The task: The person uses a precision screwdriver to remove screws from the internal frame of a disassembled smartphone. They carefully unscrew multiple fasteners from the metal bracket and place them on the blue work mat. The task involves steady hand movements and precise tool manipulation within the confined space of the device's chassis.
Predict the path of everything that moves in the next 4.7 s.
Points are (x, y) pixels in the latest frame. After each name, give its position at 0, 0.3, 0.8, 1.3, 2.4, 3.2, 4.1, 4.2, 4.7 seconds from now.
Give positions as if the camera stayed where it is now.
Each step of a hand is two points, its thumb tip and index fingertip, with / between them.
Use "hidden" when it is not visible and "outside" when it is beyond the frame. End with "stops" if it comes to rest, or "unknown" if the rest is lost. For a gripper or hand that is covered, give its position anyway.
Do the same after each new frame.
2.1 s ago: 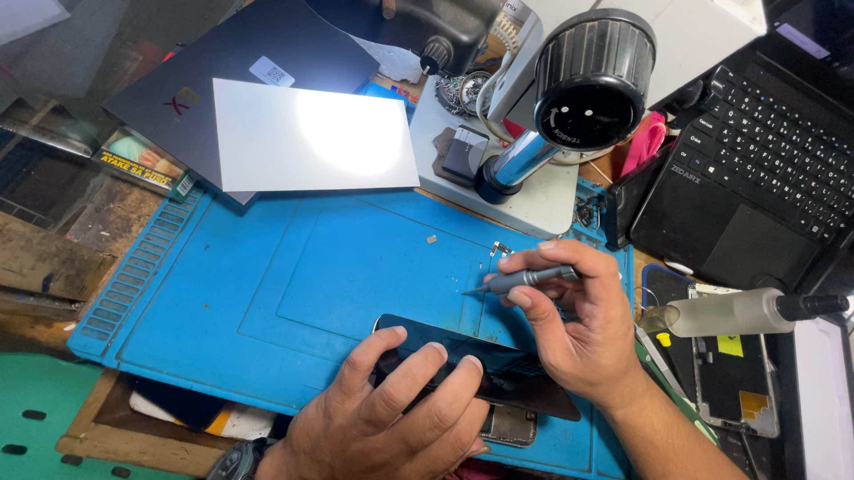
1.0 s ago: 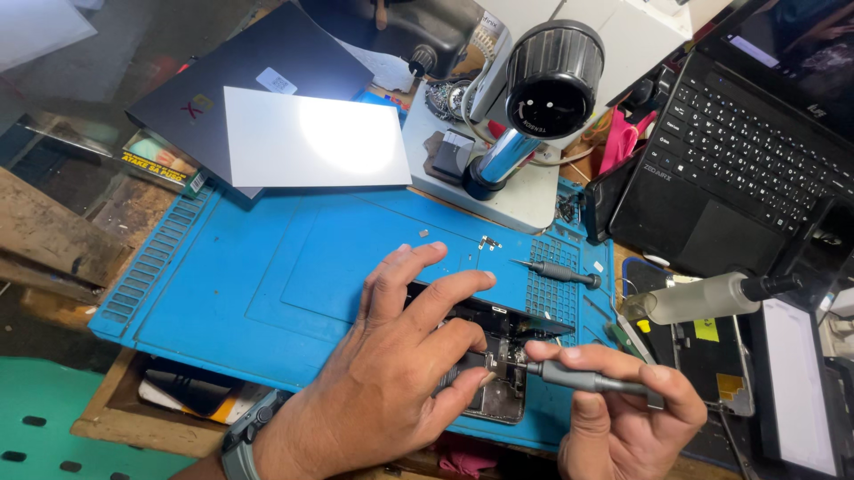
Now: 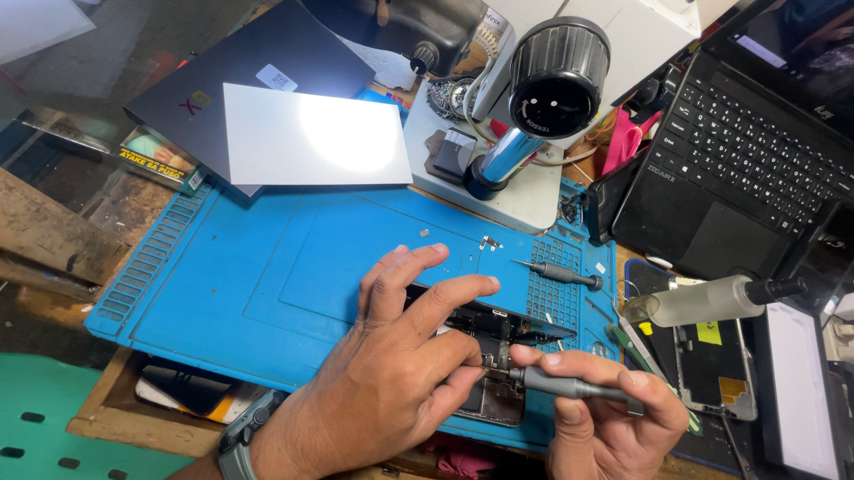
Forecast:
gray precision screwdriver: (560, 387) (563, 389) (558, 388) (557, 388) (576, 368) (576, 357) (572, 355) (570, 355) (565, 349)
left hand: (476, 376)/(457, 369) (475, 373)/(459, 369) (474, 374)/(461, 368) (476, 373)/(461, 369) (495, 398)/(504, 317) (491, 402)/(501, 308) stops
right hand: (562, 390)/(627, 368) (568, 394)/(634, 375) (563, 396)/(627, 377) (563, 397)/(629, 379) (570, 386)/(621, 343) (566, 375)/(623, 343) (563, 374)/(617, 339) (557, 373)/(615, 337) (564, 362)/(609, 323)

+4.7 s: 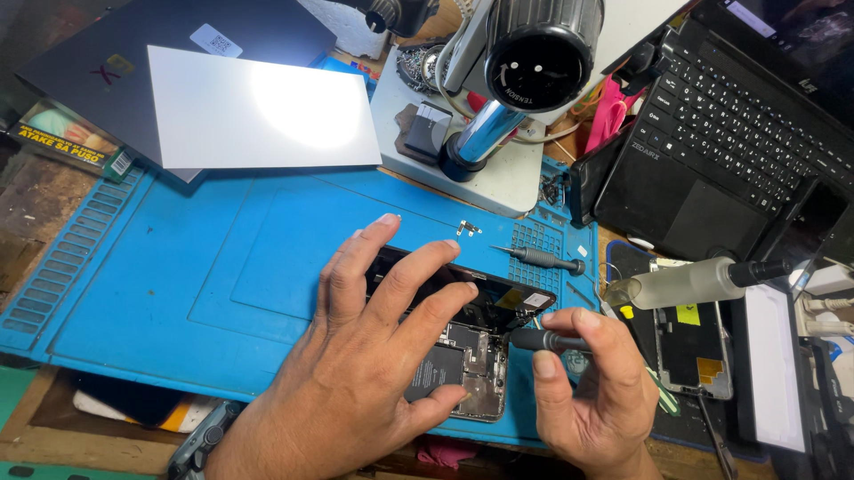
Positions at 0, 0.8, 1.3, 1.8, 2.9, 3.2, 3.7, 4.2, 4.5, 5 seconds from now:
gray precision screwdriver: (539, 340) (538, 338) (538, 340) (536, 331) (536, 331) (561, 358) (595, 235) (492, 244) (485, 242) (651, 336)
opened smartphone with hinged screen: (468, 327) (467, 326) (467, 326) (467, 326) (469, 328) (473, 338) (463, 349) (457, 348) (457, 349) (468, 355)
left hand: (461, 402)/(467, 297) (463, 401)/(467, 298) (459, 402)/(466, 297) (459, 402)/(467, 297) (464, 402)/(470, 298) (464, 410)/(469, 307) (460, 409)/(440, 365) (461, 417)/(434, 369) (463, 415)/(433, 369) (451, 397)/(443, 349)
right hand: (538, 353)/(585, 312) (530, 346)/(583, 306) (515, 349)/(576, 305) (525, 342)/(575, 296) (517, 347)/(568, 298) (547, 371)/(617, 325) (591, 253)/(667, 206) (492, 261)/(524, 218) (484, 261)/(513, 217) (638, 346)/(729, 329)

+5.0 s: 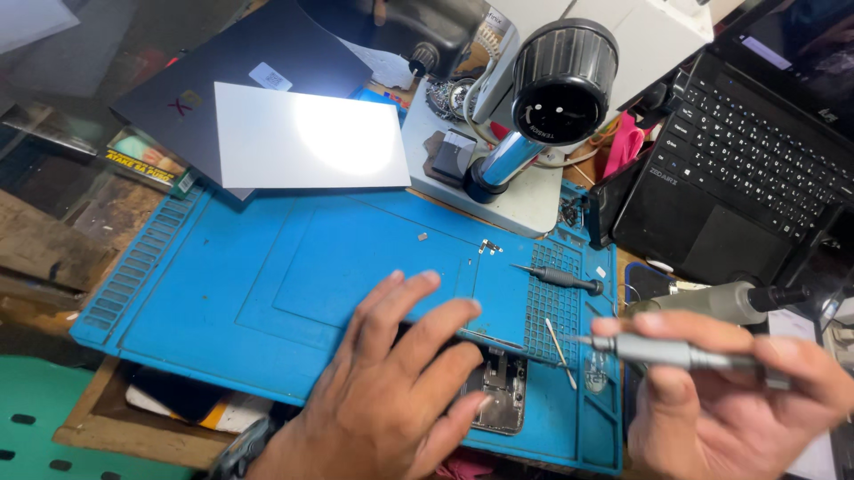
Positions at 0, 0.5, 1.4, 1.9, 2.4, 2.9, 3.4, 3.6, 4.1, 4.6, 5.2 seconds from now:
gray precision screwdriver: (667, 352) (571, 388) (560, 392) (558, 395) (559, 396) (558, 397) (567, 400) (565, 399) (560, 397) (565, 398) (565, 380)
opened smartphone with hinged screen: (491, 364) (484, 344) (483, 343) (482, 343) (483, 344) (483, 345) (484, 344) (483, 344) (484, 345) (484, 345) (486, 357)
left hand: (474, 403)/(468, 358) (475, 400)/(466, 368) (473, 401)/(461, 379) (470, 393)/(459, 377) (466, 392)/(459, 377) (466, 392)/(459, 377) (468, 395)/(457, 380) (468, 395)/(457, 380) (468, 395)/(457, 380) (468, 400)/(464, 376) (466, 407)/(478, 333)
right hand: (654, 361)/(744, 347) (568, 397)/(642, 376) (561, 398)/(633, 374) (560, 404)/(629, 382) (563, 403)/(630, 384) (561, 403)/(630, 384) (569, 407)/(642, 387) (567, 408)/(637, 389) (563, 405)/(630, 385) (568, 406)/(640, 387) (558, 395)/(620, 353)

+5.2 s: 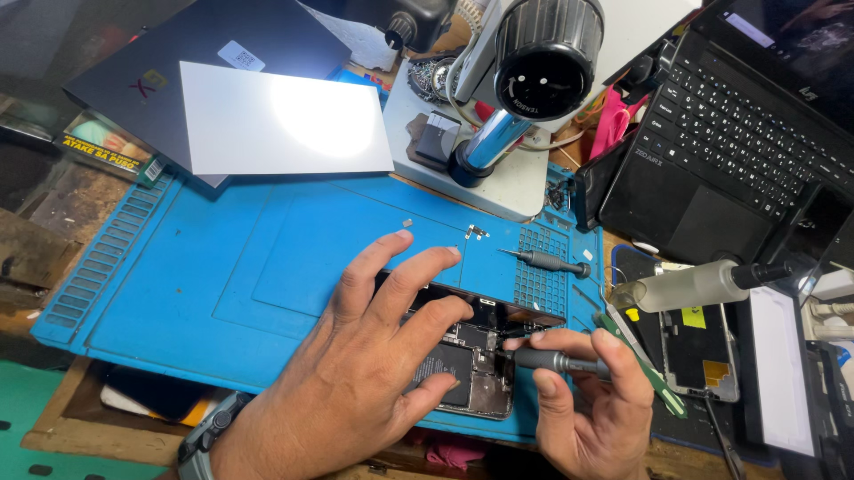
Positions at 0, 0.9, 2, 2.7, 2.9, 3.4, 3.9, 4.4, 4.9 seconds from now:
gray precision screwdriver: (548, 361) (540, 361) (530, 357) (528, 356) (528, 353) (526, 357) (706, 381) (611, 342) (628, 339)
curved metal tweezers: (624, 332) (624, 332) (624, 332) (624, 332) (624, 332) (624, 332) (624, 332) (643, 338) (658, 343)
left hand: (450, 391)/(461, 316) (453, 395)/(461, 318) (448, 390)/(459, 313) (452, 391)/(463, 313) (453, 393)/(461, 311) (452, 390)/(463, 313) (433, 353)/(457, 318) (418, 328)/(452, 289) (410, 431)/(446, 295)
right hand: (542, 377)/(602, 333) (533, 377)/(588, 331) (506, 379)/(569, 320) (532, 374)/(569, 320) (515, 374)/(570, 322) (523, 373)/(562, 317) (603, 348)/(665, 298) (622, 367)/(635, 324) (661, 350)/(666, 329)

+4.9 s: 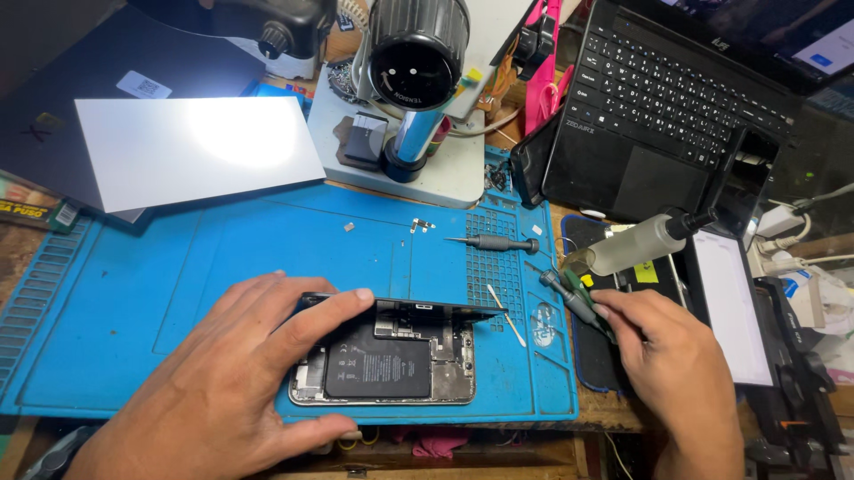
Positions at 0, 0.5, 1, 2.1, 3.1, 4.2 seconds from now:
opened smartphone with hinged screen: (398, 341) (394, 347) (386, 346) (362, 349) (364, 348) (366, 341)
curved metal tweezers: (598, 307) (593, 303) (587, 302) (435, 218) (430, 222) (429, 234)
left hand: (349, 432)/(364, 291) (348, 429)/(361, 310) (318, 375)/(359, 311) (301, 355)/(348, 319) (304, 349)/(350, 314) (303, 353)/(348, 294)
right hand: (602, 313)/(603, 292) (592, 296)/(585, 283) (569, 300)/(575, 297) (417, 231)/(419, 219) (417, 239)/(433, 228) (420, 243)/(406, 222)

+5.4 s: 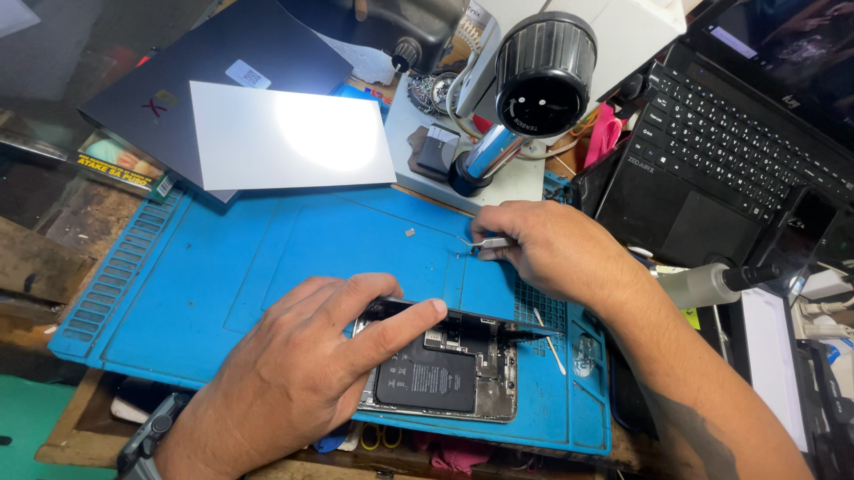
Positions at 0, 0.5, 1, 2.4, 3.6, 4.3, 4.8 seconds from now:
opened smartphone with hinged screen: (447, 345) (443, 346) (439, 339) (451, 335) stops
curved metal tweezers: (495, 243) (501, 255) (631, 372) (510, 398) (505, 391) (494, 378) (494, 377)
small metal bracket: (474, 248) (478, 260) hidden (454, 371) (452, 361) (448, 344) (454, 345)
left hand: (369, 354)/(436, 305) (381, 356)/(436, 303) (388, 345)/(436, 280) (421, 400)/(430, 369) (407, 403)/(426, 345) (397, 397)/(421, 349) (421, 405)/(436, 357)
right hand: (493, 256)/(479, 239) (493, 266)/(492, 250) (578, 326)/(580, 303) (553, 435)/(524, 390) (537, 431)/(520, 390) (519, 421)/(506, 380) (523, 417)/(505, 377)

